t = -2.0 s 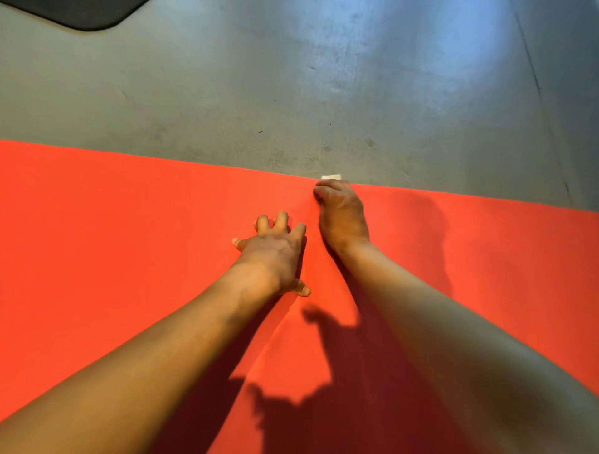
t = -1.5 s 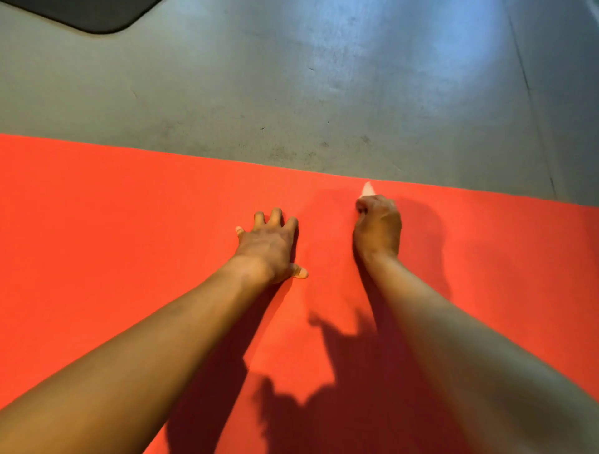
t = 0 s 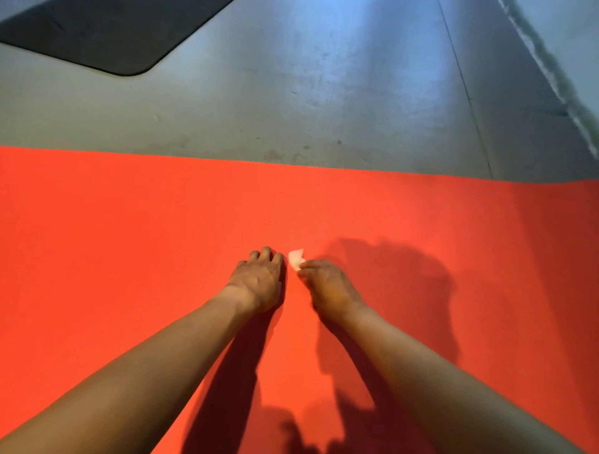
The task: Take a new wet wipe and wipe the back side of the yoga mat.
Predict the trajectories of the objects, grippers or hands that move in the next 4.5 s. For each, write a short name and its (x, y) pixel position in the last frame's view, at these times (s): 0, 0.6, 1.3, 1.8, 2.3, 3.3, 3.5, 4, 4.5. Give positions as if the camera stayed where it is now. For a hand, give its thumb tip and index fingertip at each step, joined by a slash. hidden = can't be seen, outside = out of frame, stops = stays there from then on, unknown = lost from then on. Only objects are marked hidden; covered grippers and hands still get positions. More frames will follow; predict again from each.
white wet wipe: (297, 259) (307, 257) (337, 266) (333, 275) (308, 291) (315, 292) (341, 286) (313, 322) (324, 352)
red yoga mat: (281, 281) (281, 281) (281, 281) (281, 281) (281, 281) (278, 245) (278, 246) (279, 242) (285, 242)
left hand: (279, 283)/(278, 263) (280, 293)/(276, 259) (283, 313)/(280, 286) (283, 347)/(282, 285) (289, 330)/(287, 273) (291, 281)/(289, 259) (282, 291)/(287, 270) (297, 317)/(299, 295) (303, 319)/(306, 301)
right hand: (308, 281)/(300, 283) (319, 286)/(310, 280) (340, 290)/(331, 287) (344, 291)/(332, 283) (324, 298)/(312, 296) (328, 312)/(318, 310) (359, 303)/(350, 299) (330, 332)/(321, 329) (336, 359)/(337, 355)

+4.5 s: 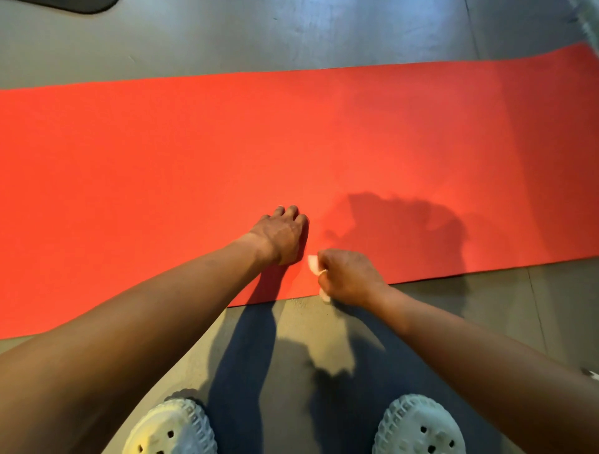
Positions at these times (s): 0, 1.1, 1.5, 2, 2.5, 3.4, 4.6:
white wet wipe: (316, 268) (331, 260) (348, 229) (359, 206) (318, 227) (354, 210) (315, 229)
red yoga mat: (276, 178) (277, 181) (289, 168) (301, 158) (276, 165) (278, 178) (281, 184)
left hand: (295, 241)/(298, 227) (301, 307)/(291, 285) (321, 282)/(306, 271) (372, 250)/(363, 251) (316, 284)/(296, 267) (354, 285)/(343, 285) (301, 224)/(294, 223)
right hand: (327, 272)/(328, 269) (336, 267)/(337, 262) (354, 236)/(351, 235) (363, 218)/(359, 214) (335, 238)/(327, 236) (355, 228)/(349, 226) (325, 246)/(318, 243)

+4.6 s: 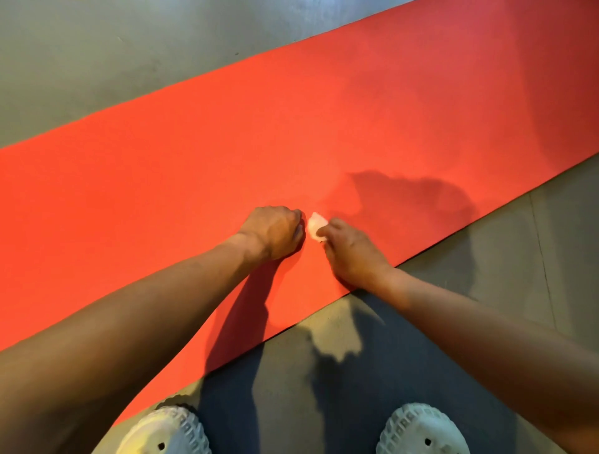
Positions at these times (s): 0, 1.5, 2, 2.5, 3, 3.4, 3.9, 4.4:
white wet wipe: (317, 227) (341, 167) (308, 174) (300, 176) (289, 187) (259, 173) (279, 131) (262, 102)
left hand: (302, 221)/(294, 220) (266, 216)/(262, 204) (265, 218)/(261, 205) (266, 218)/(263, 205) (265, 218)/(261, 207) (243, 191)/(236, 174) (238, 172)/(216, 143) (238, 172)/(212, 138)
right hand: (327, 245)/(319, 241) (347, 182)/(346, 180) (321, 185)/(314, 176) (310, 188)/(306, 185) (303, 195)/(301, 198) (267, 195)/(265, 200) (284, 148)/(281, 152) (270, 121)/(265, 127)

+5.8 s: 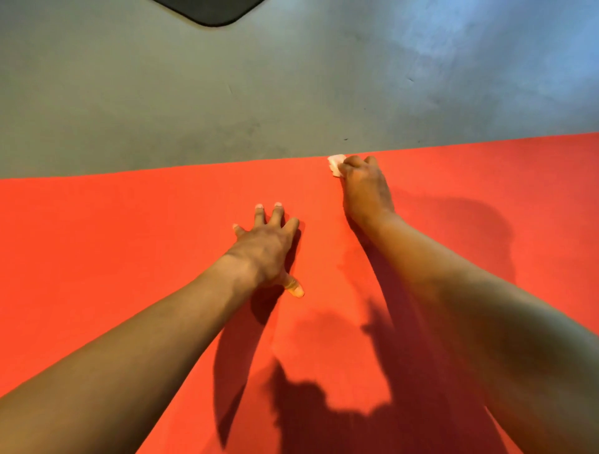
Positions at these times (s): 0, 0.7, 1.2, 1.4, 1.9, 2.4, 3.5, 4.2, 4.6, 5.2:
white wet wipe: (337, 165) (314, 182) (322, 244) (295, 293) (291, 374) (306, 396) (253, 399) (239, 405) (256, 358) (267, 361)
left hand: (298, 300)/(293, 224) (301, 297)/(288, 225) (289, 313)/(273, 279) (255, 343)/(244, 314) (234, 390)/(229, 361) (222, 410)/(223, 377) (188, 401)/(193, 366) (186, 403)/(192, 368) (184, 399)/(193, 350) outside/(186, 402)
right hand: (351, 177)/(344, 173) (328, 203)/(320, 204) (336, 265)/(321, 259) (308, 314)/(290, 311) (306, 393)/(289, 379) (323, 425)/(312, 410) (276, 425)/(268, 411) (252, 453)/(242, 436) (274, 390)/(268, 374) (269, 391)/(270, 388)

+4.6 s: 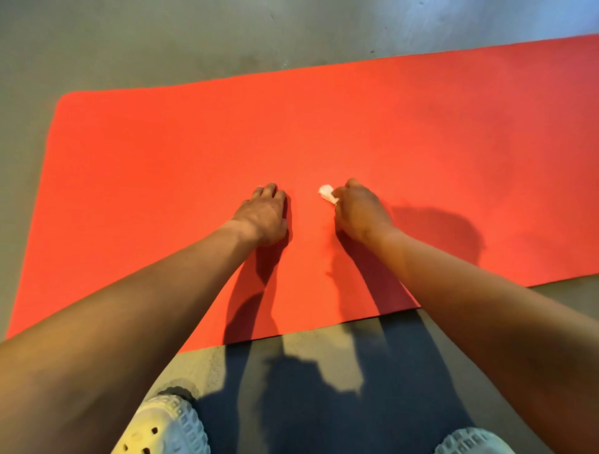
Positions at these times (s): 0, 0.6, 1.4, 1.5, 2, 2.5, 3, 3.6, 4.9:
white wet wipe: (328, 193) (336, 191) (280, 183) (277, 178) (261, 149) (249, 120) (237, 118) (252, 148) (209, 115)
left hand: (281, 221)/(279, 196) (295, 253)/(284, 221) (257, 188)/(258, 175) (248, 181)/(248, 166) (243, 147)/(238, 136) (243, 143)/(238, 135) (243, 144)/(239, 130) (241, 149)/(238, 130) (194, 172)/(182, 152)
right hand: (343, 210)/(335, 206) (340, 209)/(338, 213) (287, 201)/(289, 209) (285, 186)/(287, 194) (272, 158)/(268, 161) (258, 135)/(258, 144) (250, 131)/(251, 140) (270, 157)/(271, 165) (228, 126)/(222, 125)

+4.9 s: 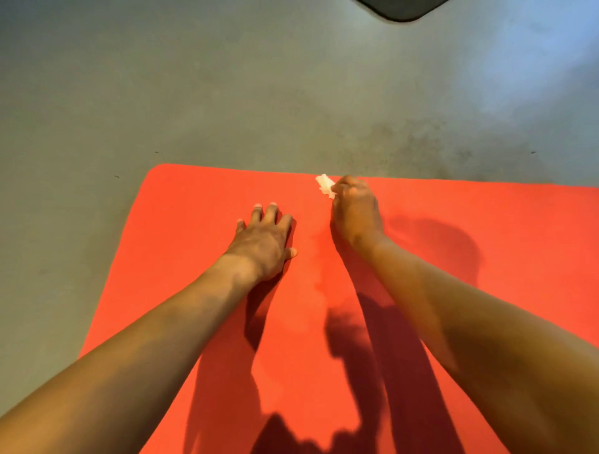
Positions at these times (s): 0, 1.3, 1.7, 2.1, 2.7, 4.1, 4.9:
white wet wipe: (326, 185) (305, 269) (303, 265) (266, 298) (288, 267) (276, 194) (168, 197)
left hand: (294, 250)/(285, 220) (302, 263)/(294, 277) (274, 249)/(265, 262) (245, 282)/(235, 283) (243, 270)/(251, 266) (201, 311)/(184, 242) (201, 309)/(185, 246)
right hand: (344, 204)/(335, 199) (315, 280)/(304, 261) (337, 271)/(325, 276) (261, 299)/(259, 275) (319, 267)/(310, 255) (244, 211)/(254, 190) (161, 214)/(156, 198)

